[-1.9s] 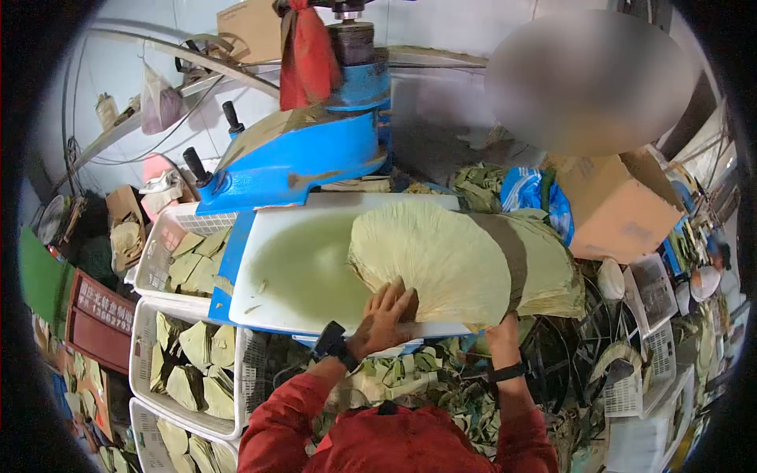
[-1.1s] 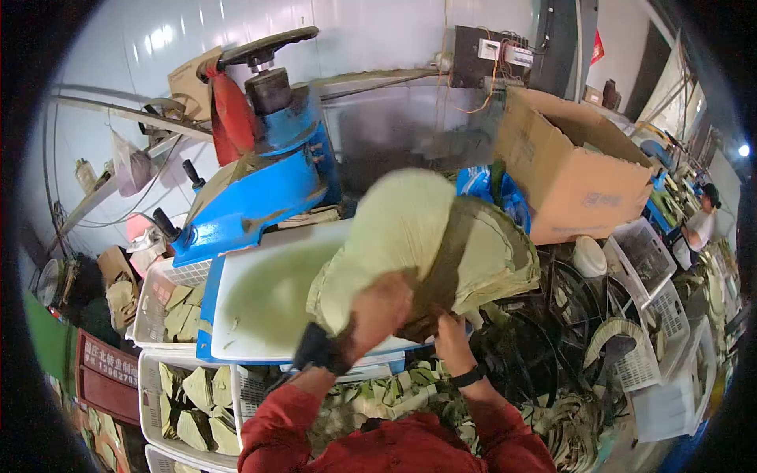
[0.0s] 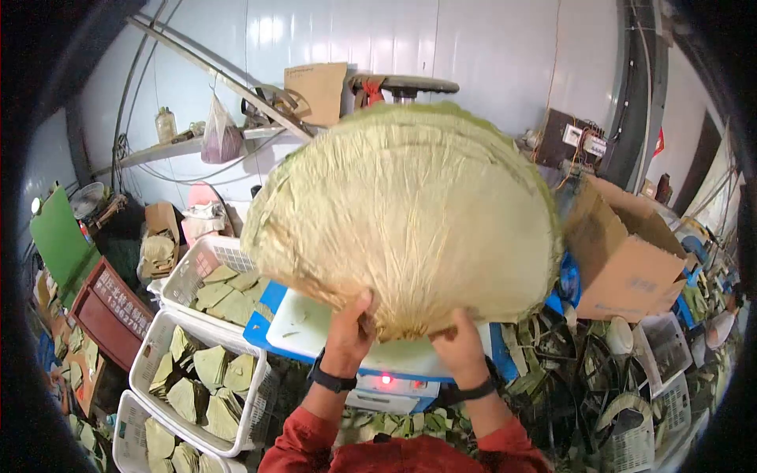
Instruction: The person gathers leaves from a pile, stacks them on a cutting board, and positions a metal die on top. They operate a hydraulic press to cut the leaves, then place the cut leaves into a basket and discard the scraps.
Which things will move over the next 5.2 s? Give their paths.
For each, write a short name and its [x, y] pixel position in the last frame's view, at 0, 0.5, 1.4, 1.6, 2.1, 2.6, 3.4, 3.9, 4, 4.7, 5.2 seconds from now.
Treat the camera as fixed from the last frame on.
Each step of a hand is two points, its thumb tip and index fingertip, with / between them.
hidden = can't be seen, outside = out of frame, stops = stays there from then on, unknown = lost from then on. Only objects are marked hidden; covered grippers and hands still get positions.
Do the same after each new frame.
stack of dried lotus leaves: [405, 219] [414, 213] [385, 307] [383, 307] [383, 308] [390, 305] [397, 312] [383, 311] [375, 310] [384, 308] [384, 308]
fan-shaped metal cutting die: [551, 399] [551, 399] [551, 399] [551, 399] [551, 399] [551, 399] [541, 414] [456, 315] [421, 303] [402, 308] [399, 309]
left hand: [366, 306]/[368, 295] [346, 293]/[354, 273] [358, 321]/[381, 324] [354, 322]/[377, 330] [364, 327]/[380, 332] [360, 327]/[381, 325] [360, 339]/[362, 337] [375, 335]/[380, 336] [376, 334]/[379, 335] [393, 362]/[360, 338] [406, 359]/[375, 338]
right hand: [435, 323]/[436, 308] [474, 320]/[466, 293] [408, 336]/[399, 331] [398, 334]/[389, 327] [403, 338]/[396, 323] [398, 360]/[394, 332] [550, 432]/[561, 413] [484, 320]/[474, 305] [444, 301]/[429, 289] [412, 308]/[400, 300] [409, 308]/[398, 300]

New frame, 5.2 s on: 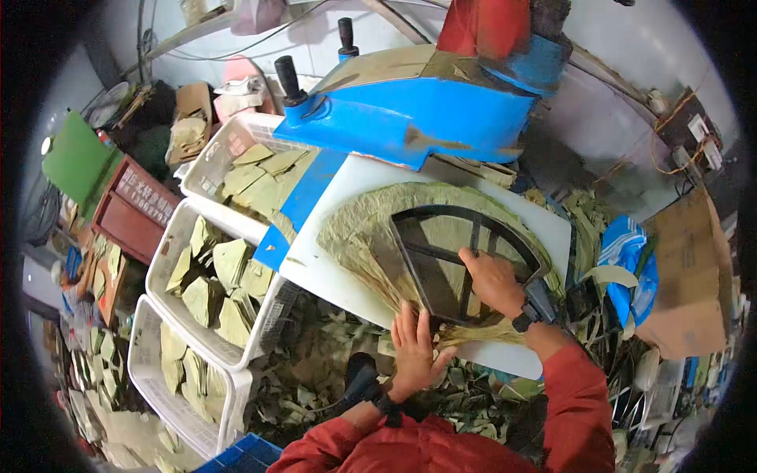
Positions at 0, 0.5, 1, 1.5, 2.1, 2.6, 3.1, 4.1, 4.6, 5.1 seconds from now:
blue hydraulic press swing arm: [408, 109] [408, 109] [407, 130] [421, 192] [483, 222] [479, 233] [450, 220] [441, 122] stops
leaf scrap trimmings: hidden hidden hidden hidden hidden hidden hidden [408, 273] [607, 237] outside
left hand: [454, 348]/[423, 310] [266, 102]/[265, 86] [266, 105]/[269, 86] [260, 174]/[247, 142] [378, 276]/[407, 222] [382, 279]/[401, 225] [338, 349]/[346, 336] [413, 327]/[426, 305] [425, 310]/[431, 286] [427, 295]/[428, 273]
right hand: [478, 271]/[467, 257] [451, 324]/[463, 290] [425, 338]/[439, 310] [492, 358]/[484, 303] [599, 324]/[599, 287] [587, 323]/[586, 291] [541, 333]/[535, 313] [472, 327]/[477, 310] [598, 301]/[602, 291] outside

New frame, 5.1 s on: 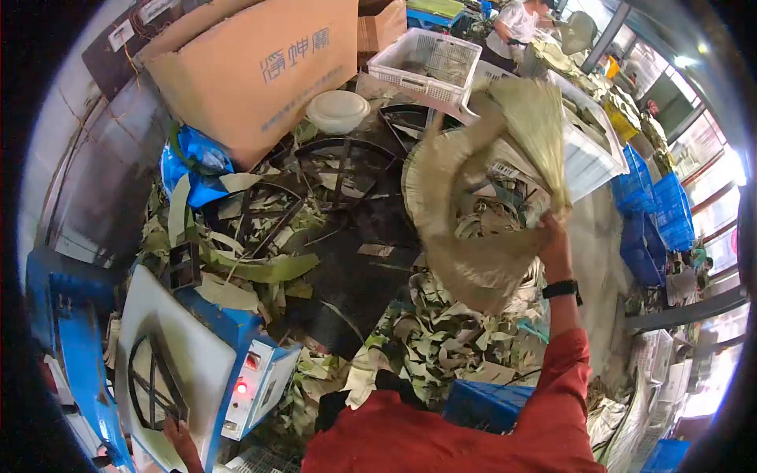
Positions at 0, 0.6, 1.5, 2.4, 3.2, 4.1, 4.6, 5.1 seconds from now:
stack of dried lotus leaves: [156, 381] [156, 381] [143, 395] [199, 383] [234, 446] [262, 466] outside outside
fan-shaped metal cutting die: [156, 381] [149, 385] [131, 409] [269, 318] hidden hidden hidden hidden
left hand: [181, 423]/[169, 415] [186, 425]/[173, 413] [171, 446]/[156, 427] [180, 413]/[148, 392] outside outside outside outside
right hand: [542, 226]/[541, 211] [407, 183]/[393, 175] [155, 405]/[148, 395] [242, 385]/[241, 373] [240, 460]/[235, 462] outside outside outside

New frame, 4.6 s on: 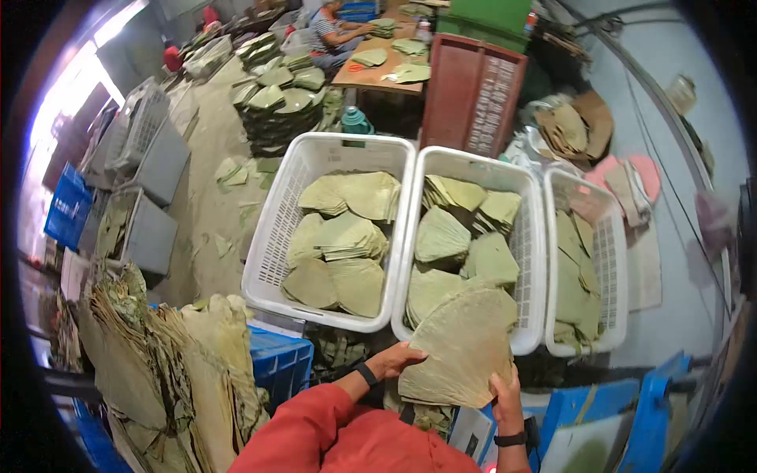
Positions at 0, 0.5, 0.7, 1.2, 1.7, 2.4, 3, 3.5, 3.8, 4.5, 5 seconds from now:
stack of dried lotus leaves: [461, 349] [358, 207] [330, 187] [330, 187] [330, 187] hidden hidden hidden hidden hidden hidden
stack of dried tan lotus leaves: [213, 372] [213, 372] [213, 372] [213, 372] [213, 372] [229, 394] [139, 294] [126, 393] [149, 435] [215, 431] [267, 427]
left hand: [426, 354]/[435, 347] [359, 337]/[363, 340] [358, 337]/[363, 343] [370, 355]/[377, 349] outside [215, 468]/[204, 451] outside unknown
right hand: [492, 376]/[499, 358] [371, 195]/[371, 189] [354, 191]/[356, 191] [398, 268]/[397, 264] [248, 444]/[223, 437] [208, 447]/[196, 438] [176, 417]/[150, 397] unknown

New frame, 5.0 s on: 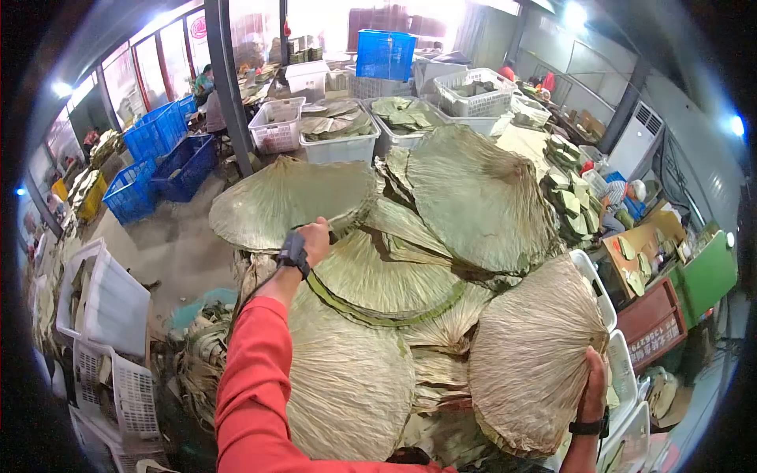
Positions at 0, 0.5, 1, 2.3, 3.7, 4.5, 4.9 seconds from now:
stack of dried tan lotus leaves: [538, 355] [543, 357] [506, 338] [607, 448] outside outside outside
small bunch of greenish lotus leaves: [293, 203] [318, 181] [359, 84] hidden hidden hidden hidden
left hand: [321, 234]/[316, 224] [286, 201]/[282, 194] [268, 88]/[284, 73] [634, 463]/[623, 464] outside outside outside
right hand: [594, 350]/[585, 343] [600, 360]/[591, 351] [592, 359]/[588, 370] [622, 470]/[627, 464] outside outside outside

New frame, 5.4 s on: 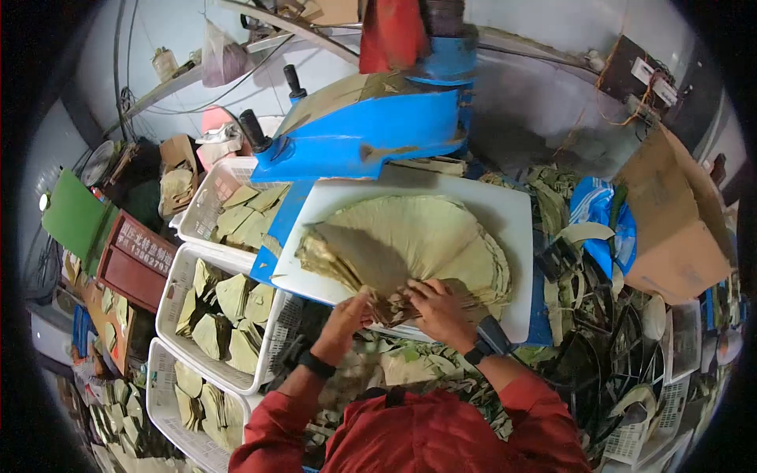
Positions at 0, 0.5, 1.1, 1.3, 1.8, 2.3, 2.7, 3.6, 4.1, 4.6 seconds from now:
fan-shaped metal cutting die: [568, 390] [568, 390] [573, 367] [511, 289] [408, 254] [412, 250] [416, 253] [405, 250] [413, 255] [413, 255]
stack of dried tan lotus leaves: [405, 251] [405, 258] [405, 259] [400, 260] [388, 262] [395, 260] [402, 260] [410, 265] stops
left hand: [364, 289]/[376, 299] [357, 299]/[361, 295] [364, 298]/[369, 298] [366, 295]/[369, 296] [366, 304]/[369, 298] [389, 304]/[402, 302] [401, 311]/[403, 307] [255, 193]/[262, 185] [235, 119]/[254, 119] [263, 151]/[256, 145]
right hand: [424, 312]/[406, 291] [461, 339]/[468, 315] [575, 387]/[584, 365] [539, 313]/[532, 287] [425, 257]/[407, 245] [427, 254]/[411, 243] [425, 260]/[411, 246] [423, 272]/[409, 240] [394, 336]/[390, 298] [396, 333]/[391, 298]

